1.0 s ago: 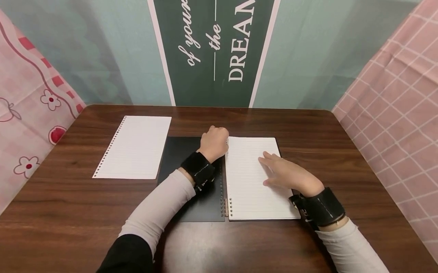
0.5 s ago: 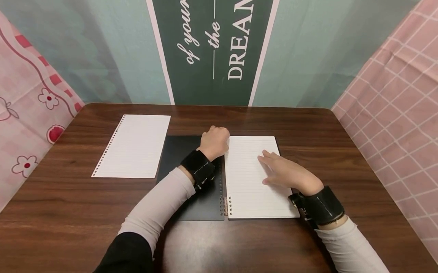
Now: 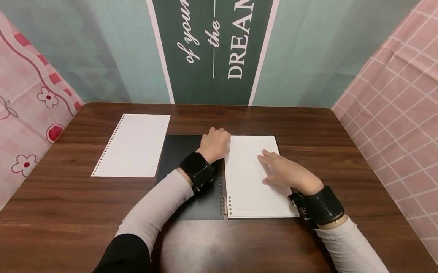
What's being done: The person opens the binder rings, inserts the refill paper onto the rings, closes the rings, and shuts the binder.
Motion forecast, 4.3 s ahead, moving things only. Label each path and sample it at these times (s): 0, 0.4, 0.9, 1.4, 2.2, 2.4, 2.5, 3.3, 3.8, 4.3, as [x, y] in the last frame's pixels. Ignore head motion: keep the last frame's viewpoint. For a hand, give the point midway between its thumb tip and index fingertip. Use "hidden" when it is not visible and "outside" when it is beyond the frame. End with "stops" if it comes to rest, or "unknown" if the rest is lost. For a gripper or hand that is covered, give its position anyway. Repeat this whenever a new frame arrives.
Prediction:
left hand: [232, 145] [238, 167] [233, 191] [228, 167] [221, 133] [220, 132] [220, 134] [157, 125] [138, 127] [132, 130]

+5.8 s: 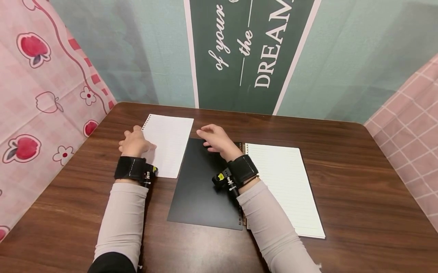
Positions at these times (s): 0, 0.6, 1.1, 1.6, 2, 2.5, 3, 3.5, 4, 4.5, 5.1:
white hole-punched refill paper: [161, 145] [161, 145] [162, 144] [164, 146] [163, 148] [160, 139] [161, 137] [164, 136] [166, 134] [173, 136] [178, 137]
left hand: [148, 138] [150, 137] [149, 137] [143, 139] [141, 141] [137, 137] [139, 135] [142, 132] [144, 129] [149, 131] [156, 135]
right hand: [202, 130] [193, 133] [192, 134] [193, 134] [194, 134] [196, 134] [196, 134] [191, 133] [190, 134] [196, 133] [203, 132]

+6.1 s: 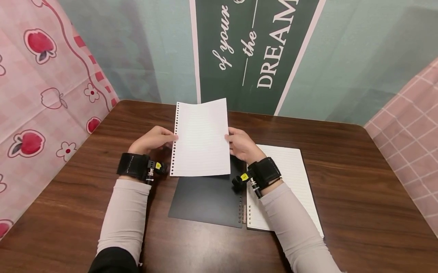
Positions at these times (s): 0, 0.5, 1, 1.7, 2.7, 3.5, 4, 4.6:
white hole-punched refill paper: [201, 140] [209, 141] [221, 144] [238, 149] [252, 151] [260, 154] [265, 159] [272, 165]
left hand: [180, 140] [188, 142] [197, 146] [213, 151] [225, 155] [232, 158] [237, 163] [242, 170]
right hand: [226, 131] [236, 132] [249, 136] [268, 142] [283, 142] [291, 145] [297, 151] [303, 156]

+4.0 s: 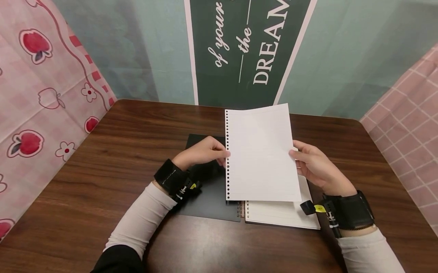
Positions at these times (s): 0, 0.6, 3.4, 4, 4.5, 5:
white hole-punched refill paper: [261, 155] [268, 160] [281, 172] [279, 172] [282, 175] [280, 177]
left hand: [234, 159] [239, 166] [251, 177] stops
right hand: [292, 146] [298, 151] [313, 164] [314, 164] [315, 167] [313, 169]

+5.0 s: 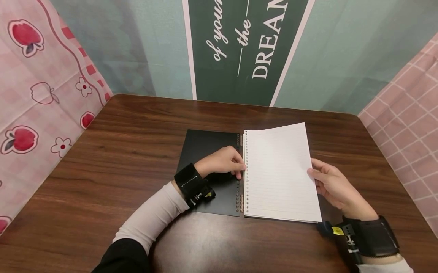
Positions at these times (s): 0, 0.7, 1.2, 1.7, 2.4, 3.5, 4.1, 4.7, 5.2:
left hand: [250, 171] [249, 171] [250, 172] [257, 187] [253, 211] [258, 185] [246, 137] [247, 139] [250, 135]
right hand: [312, 165] [310, 165] [310, 164] [316, 159] [303, 166] [297, 183] unknown

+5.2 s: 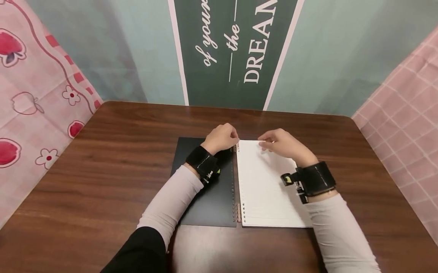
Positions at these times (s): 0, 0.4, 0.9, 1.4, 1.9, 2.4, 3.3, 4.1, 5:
left hand: [242, 141] [237, 139] [236, 142] [235, 145] [237, 146] [237, 145] [237, 145] [234, 154] [234, 156]
right hand: [265, 143] [252, 133] [245, 145] [245, 148] [242, 147] [242, 145] [241, 145] [244, 150] [244, 156]

